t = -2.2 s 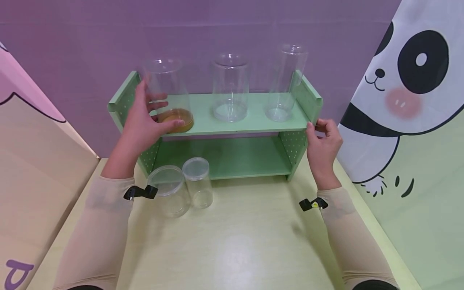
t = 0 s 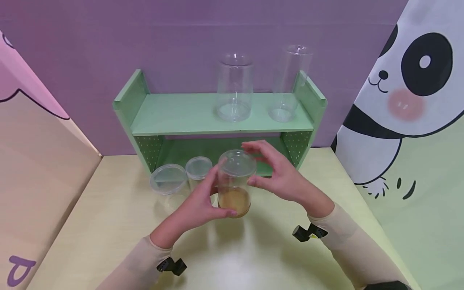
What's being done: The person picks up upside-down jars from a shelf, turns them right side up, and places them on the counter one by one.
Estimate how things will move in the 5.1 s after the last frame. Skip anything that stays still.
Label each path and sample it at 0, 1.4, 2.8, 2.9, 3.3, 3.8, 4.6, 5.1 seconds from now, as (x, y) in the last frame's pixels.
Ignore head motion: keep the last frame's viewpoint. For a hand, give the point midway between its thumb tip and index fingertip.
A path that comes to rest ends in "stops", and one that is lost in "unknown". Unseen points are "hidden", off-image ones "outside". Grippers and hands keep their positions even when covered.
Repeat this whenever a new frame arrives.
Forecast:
left hand: (225, 183) (210, 179) (228, 163) (229, 165) (229, 166) (181, 142) (127, 119) (128, 121)
right hand: (235, 162) (258, 175) (232, 185) (232, 183) (233, 183) (235, 183) (236, 182) (232, 176)

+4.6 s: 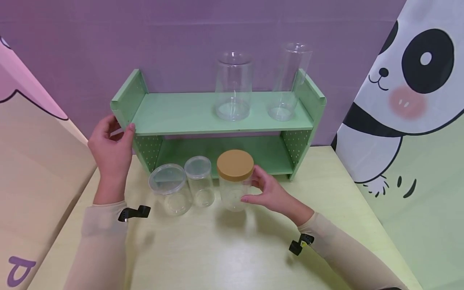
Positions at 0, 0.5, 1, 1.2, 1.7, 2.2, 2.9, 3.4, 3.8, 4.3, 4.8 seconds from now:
right hand: (235, 181) (232, 175) (226, 179) (225, 182) (224, 185) (224, 187) (226, 188) (257, 154) (281, 109) (282, 93) (281, 93)

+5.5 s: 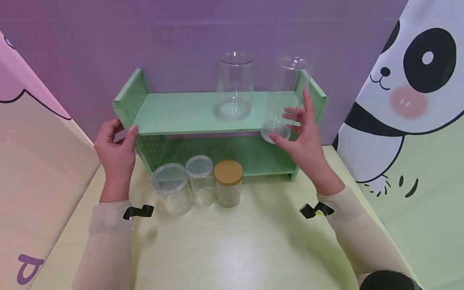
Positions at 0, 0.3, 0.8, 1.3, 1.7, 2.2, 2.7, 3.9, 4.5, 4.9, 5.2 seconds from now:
tall narrow clear jar: (286, 99) (273, 122) (254, 148) (237, 170) (231, 175) (228, 168) (236, 168) (243, 181) (242, 182) (246, 181) (249, 181)
left hand: (129, 122) (129, 121) (113, 120) (215, 141) (233, 149) (212, 144) (197, 168) (234, 203) (236, 199) (223, 190) (196, 170)
right hand: (279, 112) (269, 135) (251, 161) (235, 179) (230, 184) (239, 179) (257, 165) (243, 161) (240, 161) (243, 160) (246, 159)

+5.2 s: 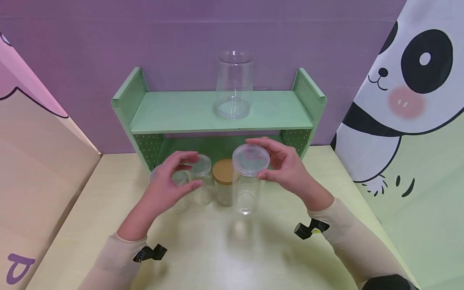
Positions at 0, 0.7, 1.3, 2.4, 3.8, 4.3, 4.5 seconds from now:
tall narrow clear jar: (248, 180) (255, 178) (257, 173) (254, 175) stops
left hand: (195, 169) (122, 124) (126, 120) stops
right hand: (245, 158) (251, 157) (253, 153) (250, 160) (255, 156) (263, 119) (253, 104)

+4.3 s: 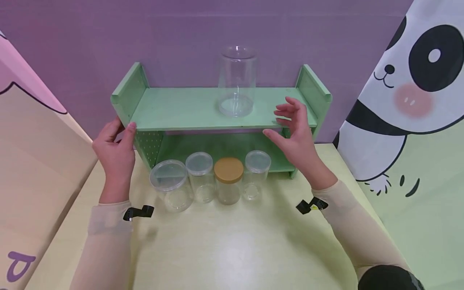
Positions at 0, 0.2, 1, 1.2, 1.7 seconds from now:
right hand: (267, 117) (256, 101) (236, 93) stops

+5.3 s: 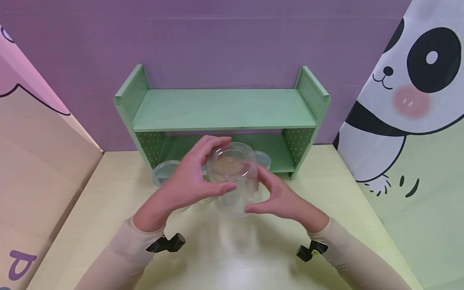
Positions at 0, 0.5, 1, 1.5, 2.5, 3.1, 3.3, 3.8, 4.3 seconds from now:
large wide clear jar: (233, 178) (244, 179) (239, 177) (246, 175) (247, 185) (254, 184) (259, 183) (266, 180) (270, 179)
left hand: (227, 162) (211, 176) (204, 179) (216, 189) (235, 201) (232, 201) (214, 183) (126, 128) (131, 119)
right hand: (237, 184) (253, 176) (256, 171) (260, 165) (246, 171) (255, 170) (261, 166) (268, 164) (271, 162)

